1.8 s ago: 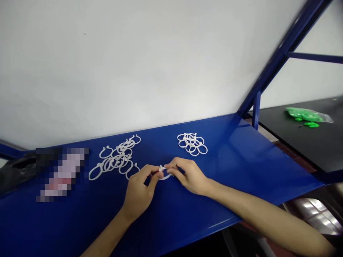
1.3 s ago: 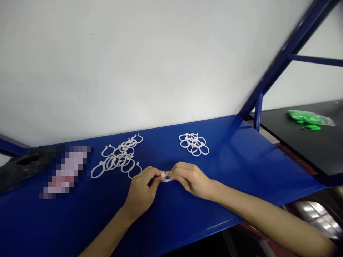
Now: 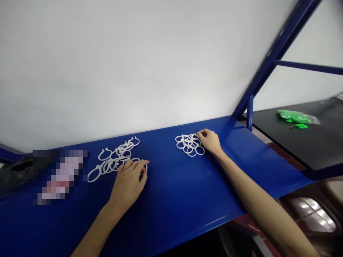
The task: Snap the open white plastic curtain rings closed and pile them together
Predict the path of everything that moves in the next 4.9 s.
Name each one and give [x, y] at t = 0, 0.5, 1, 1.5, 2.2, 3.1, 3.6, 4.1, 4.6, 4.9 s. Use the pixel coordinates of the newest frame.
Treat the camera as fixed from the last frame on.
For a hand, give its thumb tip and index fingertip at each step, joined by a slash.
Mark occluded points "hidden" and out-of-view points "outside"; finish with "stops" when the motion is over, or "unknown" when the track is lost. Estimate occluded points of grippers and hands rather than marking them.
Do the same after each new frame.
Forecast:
white plastic curtain ring: [141, 166] [161, 168] [165, 168] [169, 169] [162, 175] [197, 140] hidden hidden hidden hidden
white plastic curtain ring: [135, 163] [155, 167] [159, 169] [158, 167] [152, 167] [152, 166] [159, 167] [165, 172] [163, 179] [169, 170]
left hand: [145, 169]/[150, 163] [160, 175]/[157, 179] [160, 175]/[160, 171] [156, 169]/[157, 169] [158, 172]/[164, 175] [153, 171]/[154, 166] [158, 172]/[156, 171] [160, 171]/[160, 168] [156, 173]/[160, 167] [158, 169]/[161, 158]
right hand: [199, 133]/[198, 135] [163, 169]/[165, 169] [167, 166]/[167, 164] [169, 166]/[167, 167] [167, 175]/[167, 178] [202, 137]/[202, 138] [192, 137]/[192, 135] [167, 169]/[165, 165] [166, 176]/[168, 182] [171, 165]/[170, 168]

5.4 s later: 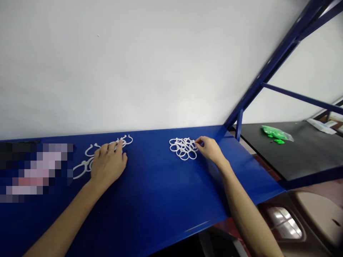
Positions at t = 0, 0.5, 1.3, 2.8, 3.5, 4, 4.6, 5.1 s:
white plastic curtain ring: [194, 146] [196, 150] stops
white plastic curtain ring: hidden [120, 148] [139, 156] [159, 159] [154, 171] [154, 177] [194, 144] [194, 144]
white plastic curtain ring: hidden hidden [139, 163] [126, 161] stops
left hand: [124, 152]/[121, 140] [120, 150]/[118, 150] [137, 156]/[138, 158] [121, 154]/[122, 145] [152, 167]/[152, 168] [151, 174]/[150, 180] [127, 170]/[135, 159] [129, 162]/[133, 156]
right hand: [197, 144]/[196, 144] [198, 144]/[196, 143] [155, 178]/[152, 164] [165, 165]/[155, 157] [158, 169]/[156, 170] [159, 180]/[157, 180] [194, 142]/[192, 141] [193, 143]/[191, 143]

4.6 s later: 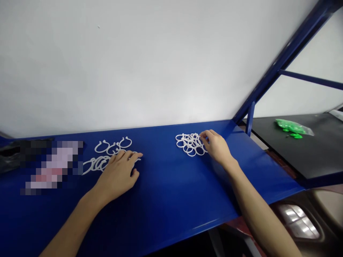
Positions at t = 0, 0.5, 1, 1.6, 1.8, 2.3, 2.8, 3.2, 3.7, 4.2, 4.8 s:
white plastic curtain ring: [135, 158] [135, 156] [155, 163] [164, 172] [163, 173] [164, 168] [196, 142] [196, 143] hidden hidden hidden
white plastic curtain ring: hidden hidden [122, 169] [122, 169] [122, 169] [122, 169] [132, 167] [139, 165] [159, 174] [163, 169] [163, 179]
left hand: [135, 166]/[142, 155] [137, 159]/[140, 153] [151, 164]/[157, 160] [160, 170]/[167, 167] [157, 174]/[169, 168] [161, 169]/[167, 161] [131, 162]/[137, 159] [135, 159]/[134, 161] [156, 169]/[154, 174] [160, 167]/[162, 164] [160, 170]/[166, 163]
right hand: [202, 137]/[200, 137] [201, 139]/[199, 139] [164, 175]/[163, 162] [171, 173]/[163, 176] [171, 175]/[164, 180] [168, 169]/[163, 170] [194, 141]/[194, 141] [192, 141]/[191, 142] [167, 174]/[160, 172] [166, 173]/[166, 171] [167, 177]/[164, 180]

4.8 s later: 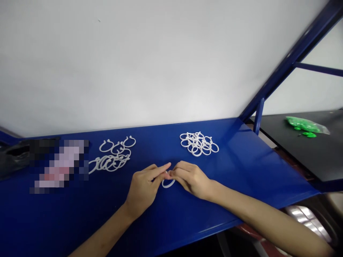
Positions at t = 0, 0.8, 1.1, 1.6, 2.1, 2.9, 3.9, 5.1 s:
white plastic curtain ring: [168, 181] [171, 169] [199, 145] [195, 149] [195, 149] [195, 151] [195, 151] hidden
white plastic curtain ring: [129, 142] [129, 142] [129, 142] [133, 145] [134, 150] [166, 162] [167, 176] [208, 141]
white plastic curtain ring: hidden hidden hidden hidden hidden [121, 153] [121, 153] [137, 155]
left hand: [165, 171]/[171, 164] [166, 169]/[167, 153] [134, 152]/[131, 142] [134, 155]/[134, 154] [136, 154]/[136, 153] [164, 170]/[166, 171] [161, 171]/[167, 176] [141, 155]/[140, 160]
right hand: [172, 178]/[169, 181] [176, 167]/[172, 165] [199, 136]/[198, 138] [195, 140]/[195, 143] [193, 141]/[193, 144] [173, 162]/[172, 162] [173, 180]/[166, 180] [206, 135]/[205, 138]

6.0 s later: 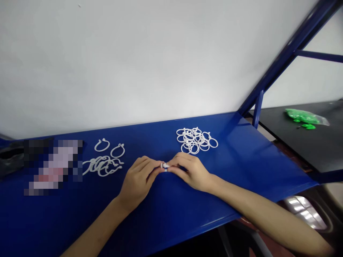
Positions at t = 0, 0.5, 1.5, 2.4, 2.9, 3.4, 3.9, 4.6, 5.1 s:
white plastic curtain ring: [166, 168] [166, 172] [205, 134] hidden hidden hidden hidden hidden hidden
white plastic curtain ring: [117, 151] [117, 151] [138, 150] [164, 164] [159, 166] [163, 164] [165, 170] [179, 141] [177, 143]
left hand: [161, 167]/[163, 166] [164, 171]/[163, 176] [141, 153]/[141, 154] [161, 161]/[162, 162] [158, 159]/[159, 157] [161, 161]/[162, 158] [164, 167]/[167, 167] [111, 144]/[114, 141] [107, 147]/[106, 150]
right hand: [170, 170]/[168, 168] [169, 174]/[167, 176] [202, 126]/[200, 129] [170, 164]/[166, 161] [168, 166]/[168, 163] [169, 164]/[166, 163] [171, 171]/[167, 174] [180, 137]/[180, 139] [179, 143]/[179, 143]

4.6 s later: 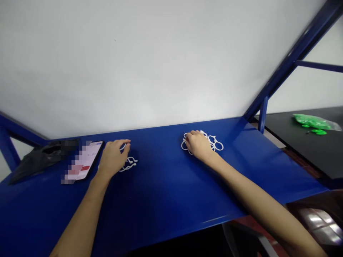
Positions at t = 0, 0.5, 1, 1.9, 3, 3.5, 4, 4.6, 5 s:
white plastic curtain ring: [121, 146] [121, 147] [170, 157] [170, 168] [183, 140] [182, 137] stops
white plastic curtain ring: hidden hidden [131, 161] [131, 161] [130, 161] [138, 159] [162, 163] [167, 166] [169, 164]
white plastic curtain ring: hidden hidden hidden hidden hidden [136, 162] [139, 161] [144, 159] [144, 159]
left hand: [129, 144]/[130, 142] [124, 147]/[123, 150] [173, 167]/[175, 167] [168, 166]/[169, 170] [132, 158]/[131, 158] [138, 153]/[137, 153] [155, 159]/[153, 164] [165, 162]/[164, 172] [166, 161]/[166, 166]
right hand: [188, 139]/[188, 141] [188, 144]/[187, 145] [174, 160]/[176, 158] [175, 170]/[171, 173] [183, 144]/[181, 144] [171, 165]/[168, 165] [163, 172]/[165, 172] [171, 166]/[168, 168] [172, 163]/[168, 161]

